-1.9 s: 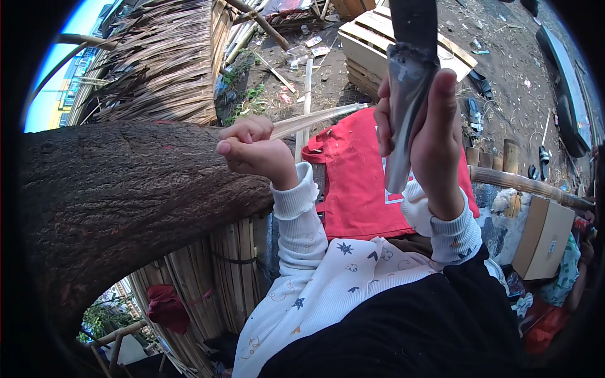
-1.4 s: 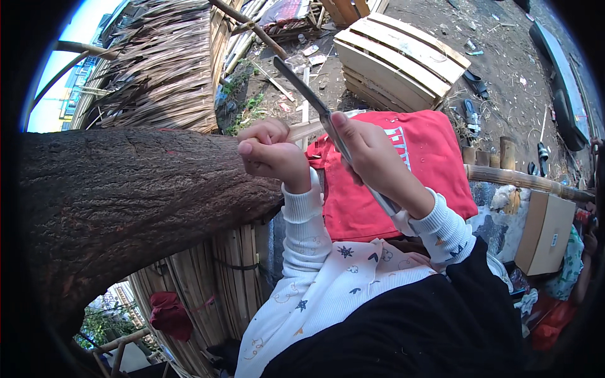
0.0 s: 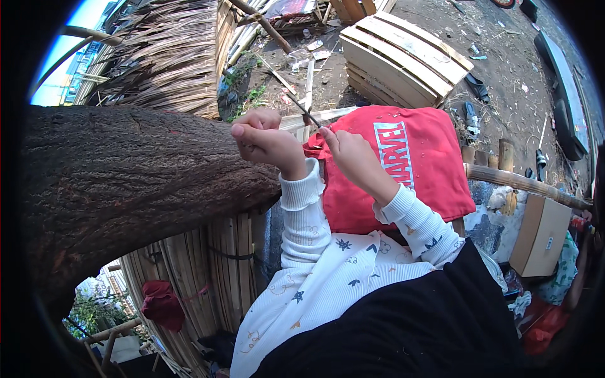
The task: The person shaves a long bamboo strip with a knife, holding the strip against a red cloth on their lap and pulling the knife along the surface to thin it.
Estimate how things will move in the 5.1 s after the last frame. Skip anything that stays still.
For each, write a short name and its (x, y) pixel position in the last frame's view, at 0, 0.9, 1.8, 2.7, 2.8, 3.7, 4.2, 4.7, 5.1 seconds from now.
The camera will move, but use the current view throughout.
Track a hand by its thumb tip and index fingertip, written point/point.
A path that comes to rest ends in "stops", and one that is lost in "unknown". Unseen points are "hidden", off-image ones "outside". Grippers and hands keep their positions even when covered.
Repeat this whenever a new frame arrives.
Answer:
metal-handled knife: (320, 126) (315, 133) (332, 126) (314, 135) (311, 139) (341, 132) (335, 139) (344, 137) (353, 147)
long pale bamboo strip: (297, 122) (305, 124) (311, 123) (297, 125) (296, 125) (307, 124) (298, 124) (306, 124) (309, 134)
left hand: (226, 126)/(259, 131) (228, 142)/(261, 142) (248, 113)/(263, 127) (220, 128)/(250, 148) (219, 128)/(250, 147) (236, 125)/(263, 148) (225, 124)/(254, 148) (229, 130)/(254, 151) (232, 154)/(260, 157)
right hand: (323, 128)/(340, 146) (321, 133)/(332, 153) (328, 123)/(335, 142) (320, 134)/(332, 148) (318, 136)/(328, 150) (333, 131)/(336, 137) (336, 140)/(338, 143) (335, 132)/(340, 138) (333, 127)/(335, 130)

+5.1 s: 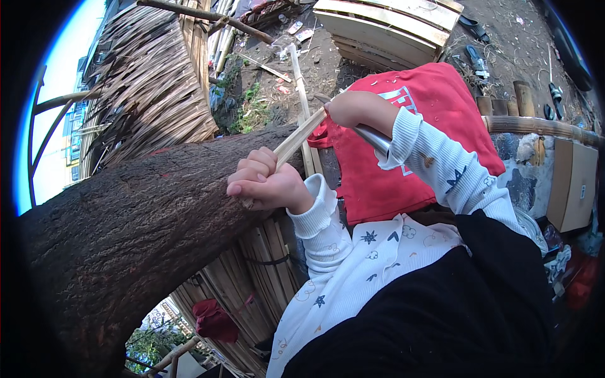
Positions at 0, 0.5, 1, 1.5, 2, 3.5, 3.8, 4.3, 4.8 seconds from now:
metal-handled knife: (357, 128) (365, 112) (343, 132) (325, 127) (341, 137) (315, 135) (315, 132) (331, 128) (335, 132)
long pale bamboo strip: (297, 138) (297, 130) (284, 130) (281, 132) (286, 132) (279, 135) (274, 133) (288, 126) (288, 113)
left hand: (221, 189)/(254, 179) (219, 161)/(259, 164) (197, 160)/(239, 164) (192, 172)/(228, 175) (196, 178)/(231, 180) (193, 177)/(229, 179) (191, 169)/(227, 172) (199, 161)/(240, 166) (194, 139)/(237, 146)
right hand: (329, 113)/(333, 114) (346, 101)/(343, 97) (317, 106)/(322, 112) (316, 118)/(323, 126) (317, 115)/(329, 125) (304, 133)/(322, 142) (308, 140)/(326, 138) (322, 123)/(324, 126) (337, 123)/(346, 133)

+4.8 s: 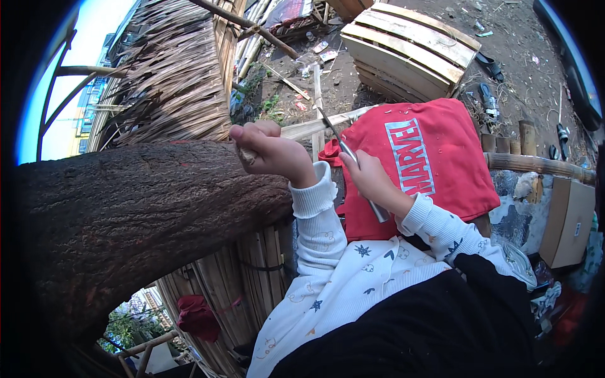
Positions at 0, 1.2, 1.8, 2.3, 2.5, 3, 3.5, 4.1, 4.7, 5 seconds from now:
metal-handled knife: (347, 151) (316, 141) (327, 136) (316, 143) (313, 145) (331, 148) (422, 134) (448, 122) (314, 151) (313, 162)
long pale bamboo strip: (308, 128) (284, 137) (289, 130) (284, 137) (284, 143) (293, 132) (292, 162) (252, 207) (264, 234) (262, 237)
left hand: (221, 134)/(258, 148) (204, 144)/(237, 155) (205, 147)/(238, 154) (203, 150)/(236, 157) (208, 155)/(241, 162) (209, 148)/(245, 158) (219, 216)/(252, 212) (178, 327)/(202, 313) (185, 334)/(209, 321) unknown
right hand: (349, 143)/(357, 154) (318, 139)/(330, 143) (319, 135)/(333, 147) (308, 136)/(322, 149) (308, 141)/(323, 157) (327, 144)/(338, 158) (430, 119)/(423, 149) (445, 117)/(437, 127) (315, 168)/(315, 158) (314, 172)/(315, 161)

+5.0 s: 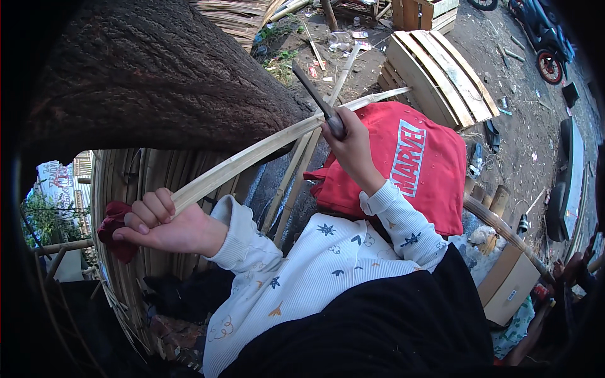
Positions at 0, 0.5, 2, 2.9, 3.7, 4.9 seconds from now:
metal-handled knife: (329, 113) (325, 109) (373, 133) (397, 57) (356, 176) (363, 190)
long pale bamboo strip: (261, 149) (256, 153) (237, 168) (278, 193) (262, 205) (262, 205)
long pale bamboo strip: (297, 184) (297, 184) (297, 184) (297, 184) (297, 184) (293, 205)
right hand: (325, 122)/(331, 113) (321, 120)/(327, 112) (361, 148)/(363, 141) (403, 76)/(399, 67) (364, 164)/(354, 159) (373, 180)/(361, 172)

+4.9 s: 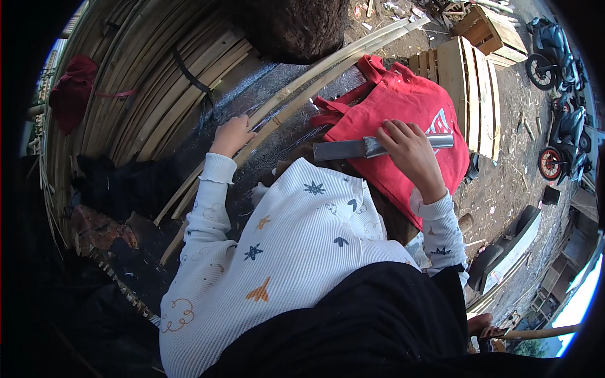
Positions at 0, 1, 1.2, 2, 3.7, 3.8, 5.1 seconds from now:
metal-handled knife: (373, 146) (385, 141) (386, 141) (422, 142) (443, 122) (437, 123) (452, 119)
long pale bamboo strip: (275, 122) (283, 111) (287, 105) (375, 124) (367, 134) stops
left hand: (257, 130)/(247, 121) (271, 125)/(271, 134) (278, 123)/(272, 132) (349, 123)/(336, 148) (350, 143)/(333, 157) (350, 142)/(333, 156) (348, 154)/(336, 155)
right hand: (388, 143)/(382, 129) (401, 143)/(397, 129) (400, 144)/(396, 128) (418, 147)/(425, 146) (440, 125)/(447, 141) (429, 129)/(438, 143) (446, 125)/(456, 136)

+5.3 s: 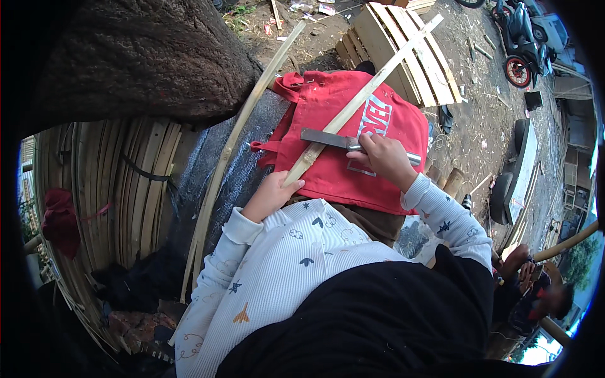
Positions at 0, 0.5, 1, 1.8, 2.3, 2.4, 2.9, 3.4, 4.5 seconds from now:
metal-handled knife: (354, 144) (360, 137) (354, 143) (345, 152) (348, 141) (366, 119) (354, 138) (355, 142) (416, 77)
right hand: (356, 140)/(375, 134) (361, 134)/(377, 129) (354, 145)/(371, 139) (340, 161)/(361, 151) (346, 145)/(366, 138) (362, 123)/(382, 123) (353, 137)/(372, 135) (357, 140)/(372, 131) (407, 82)/(417, 90)

